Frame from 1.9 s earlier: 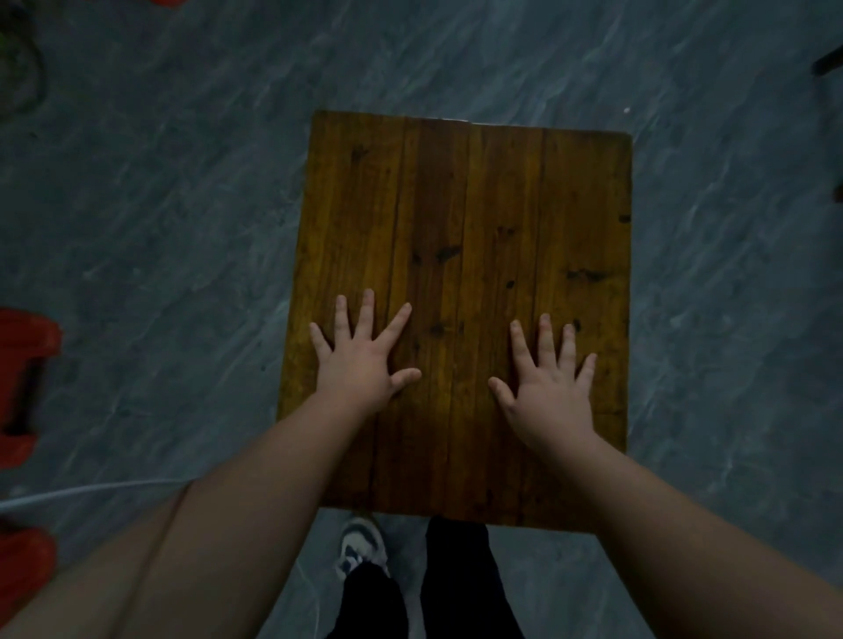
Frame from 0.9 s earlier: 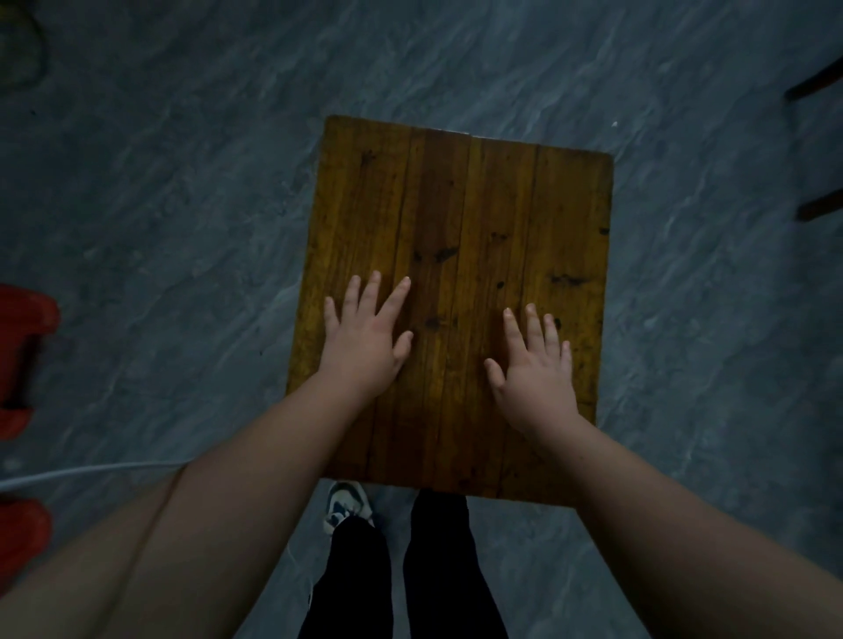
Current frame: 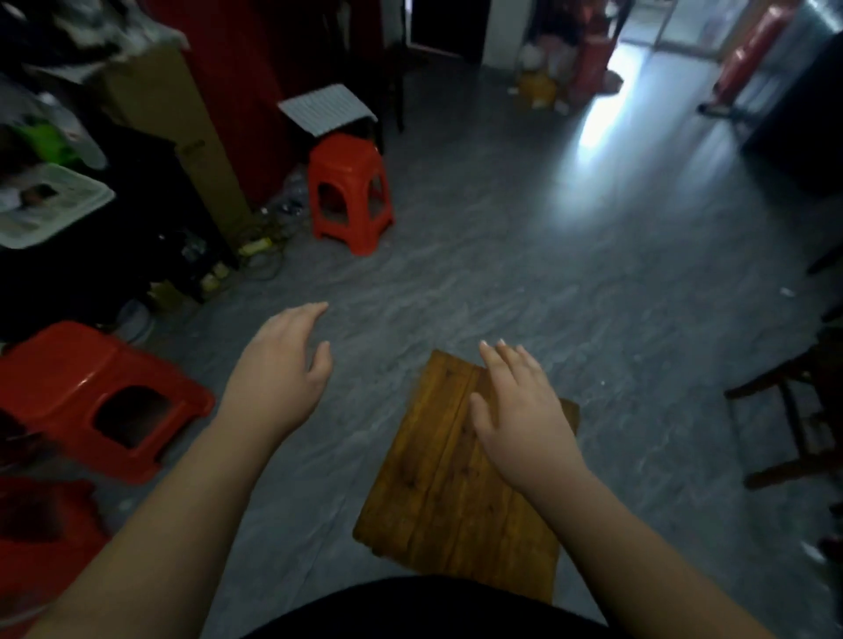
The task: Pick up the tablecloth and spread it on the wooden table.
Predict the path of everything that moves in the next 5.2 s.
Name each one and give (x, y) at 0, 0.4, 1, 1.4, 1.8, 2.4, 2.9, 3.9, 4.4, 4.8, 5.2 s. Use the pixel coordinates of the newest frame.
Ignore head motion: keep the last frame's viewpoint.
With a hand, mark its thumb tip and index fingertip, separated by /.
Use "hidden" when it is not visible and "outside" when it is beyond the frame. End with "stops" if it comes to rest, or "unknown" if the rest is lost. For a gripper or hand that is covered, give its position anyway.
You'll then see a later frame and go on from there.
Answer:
left hand: (326, 345)/(321, 304) (202, 307)/(188, 258) outside (63, 137)/(59, 97) (220, 63)/(215, 29) (331, 25)/(326, 2) (367, 17)/outside (346, 46)/(336, 41) (348, 103)/(336, 99) (351, 111)/(339, 106) unknown
right hand: (473, 393)/(486, 342) (311, 311)/(323, 258) (37, 203)/(51, 154) (137, 149)/(155, 110) (272, 71)/(280, 38) (365, 22)/(369, 1) (398, 1)/outside (368, 35)/(360, 33) (369, 100)/(364, 95) (363, 107)/(365, 112) (358, 90)/(359, 98)

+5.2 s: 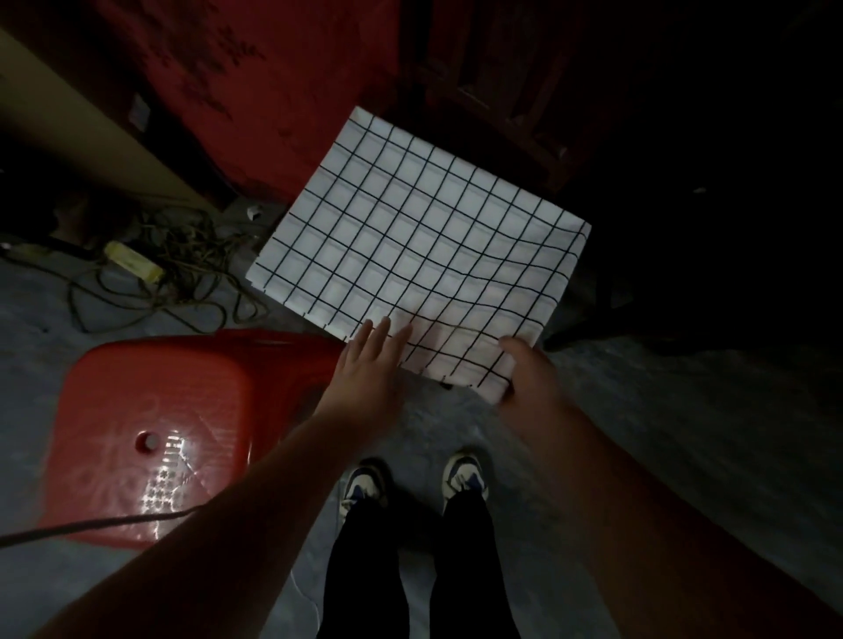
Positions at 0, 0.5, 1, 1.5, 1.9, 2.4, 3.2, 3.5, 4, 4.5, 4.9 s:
white grid-pattern tablecloth: (419, 253) (411, 267) outside hidden hidden hidden hidden hidden hidden hidden hidden
right hand: (493, 341)/(487, 342) (454, 258)/(441, 246) unknown

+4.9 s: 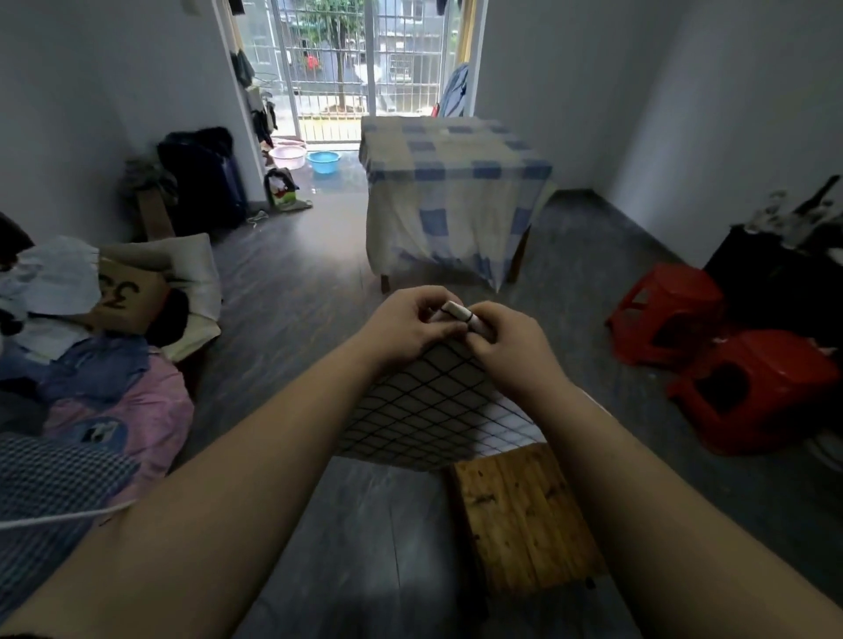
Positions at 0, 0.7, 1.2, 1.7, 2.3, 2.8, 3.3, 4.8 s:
white grid-pattern tablecloth: (441, 402) (577, 420) (558, 421) (538, 420) (527, 427) (513, 424) (477, 418) (682, 271)
left hand: (462, 328)/(463, 315) (438, 401)/(446, 400) (470, 349)/(468, 352) (487, 340)/(490, 344) (500, 356)/(512, 356) (508, 325)/(514, 339) (480, 377)/(496, 331) (719, 130)/(742, 134)
right hand: (462, 333)/(459, 322) (666, 366)/(656, 363) (671, 394)/(669, 391) (558, 403)/(579, 384) (534, 406)/(537, 396) (541, 377)/(531, 371) (502, 337)/(501, 343) outside

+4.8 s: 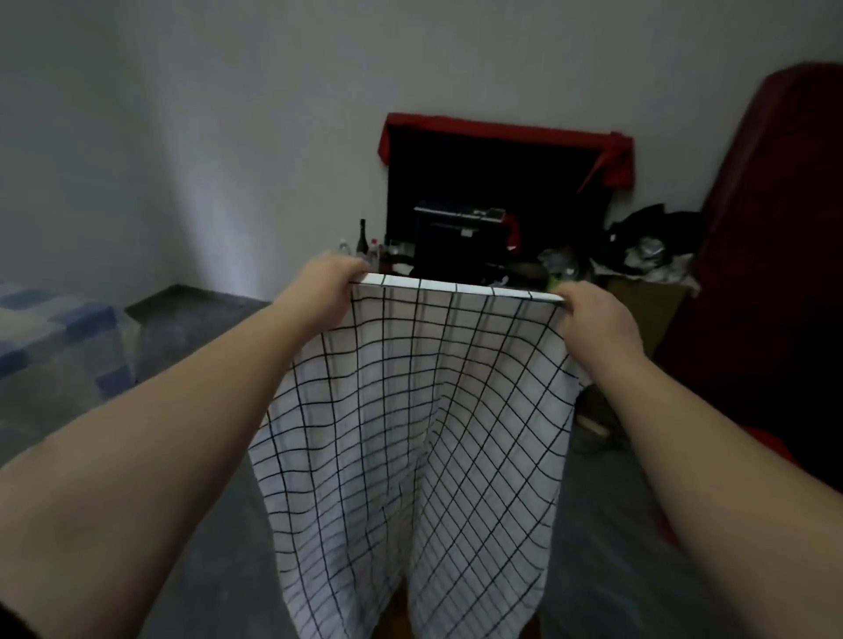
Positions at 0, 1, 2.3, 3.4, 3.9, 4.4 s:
white grid-pattern tablecloth: (428, 455) (482, 356) (450, 502) outside outside outside
left hand: (339, 280)/(362, 275) (334, 171)/(360, 161) (303, 477)/(321, 470) outside outside outside
right hand: (572, 308)/(551, 297) (695, 233)/(672, 211) (602, 575)/(588, 551) outside outside outside

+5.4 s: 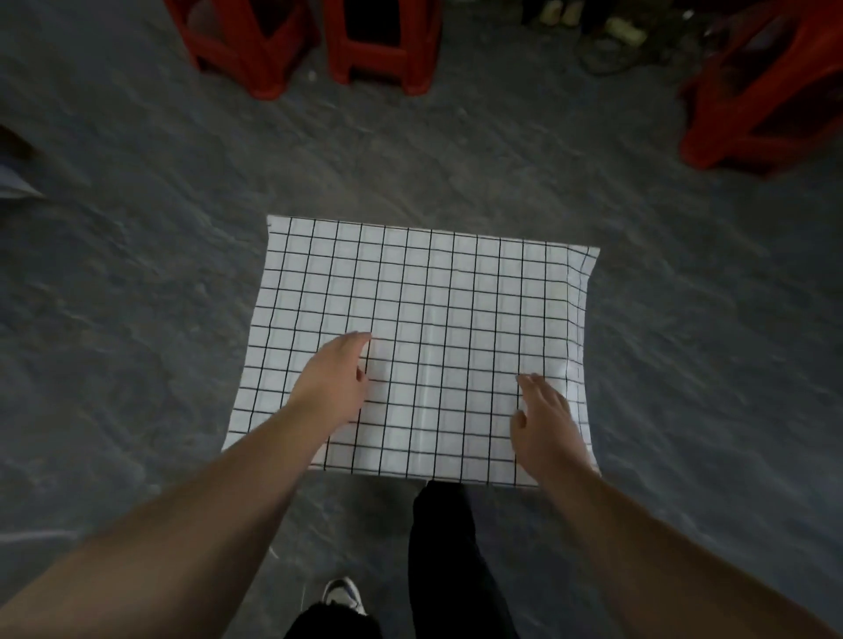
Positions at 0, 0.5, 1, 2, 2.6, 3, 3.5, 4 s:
left hand: (358, 370)/(367, 330) (395, 265)/(392, 233) (403, 236)/(401, 214) (402, 255)/(398, 229) (405, 245)/(404, 217) (403, 239)/(398, 214) (408, 241)/(400, 211) (485, 260)/(485, 231)
right hand: (522, 410)/(523, 371) (474, 284)/(484, 254) (455, 248)/(464, 225) (457, 253)/(466, 228) (461, 246)/(470, 223) (468, 242)/(480, 221) (476, 246)/(493, 221) (536, 260)/(552, 239)

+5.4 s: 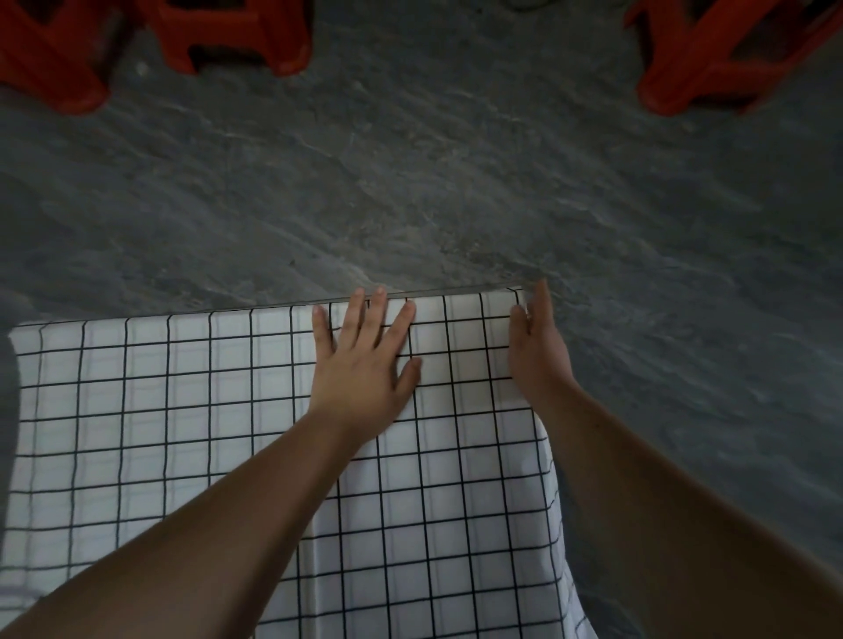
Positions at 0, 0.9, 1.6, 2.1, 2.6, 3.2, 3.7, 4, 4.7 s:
left hand: (416, 355)/(405, 302) (463, 425)/(452, 368) (504, 620)/(501, 549) (509, 622)/(497, 550) outside outside outside/(509, 634) outside/(502, 618) outside/(511, 633)
right hand: (518, 307)/(542, 275) (531, 384)/(541, 360) (552, 575)/(560, 527) (552, 595)/(533, 558) outside outside/(559, 633) outside/(550, 606) (554, 634)/(540, 626) outside/(583, 600)

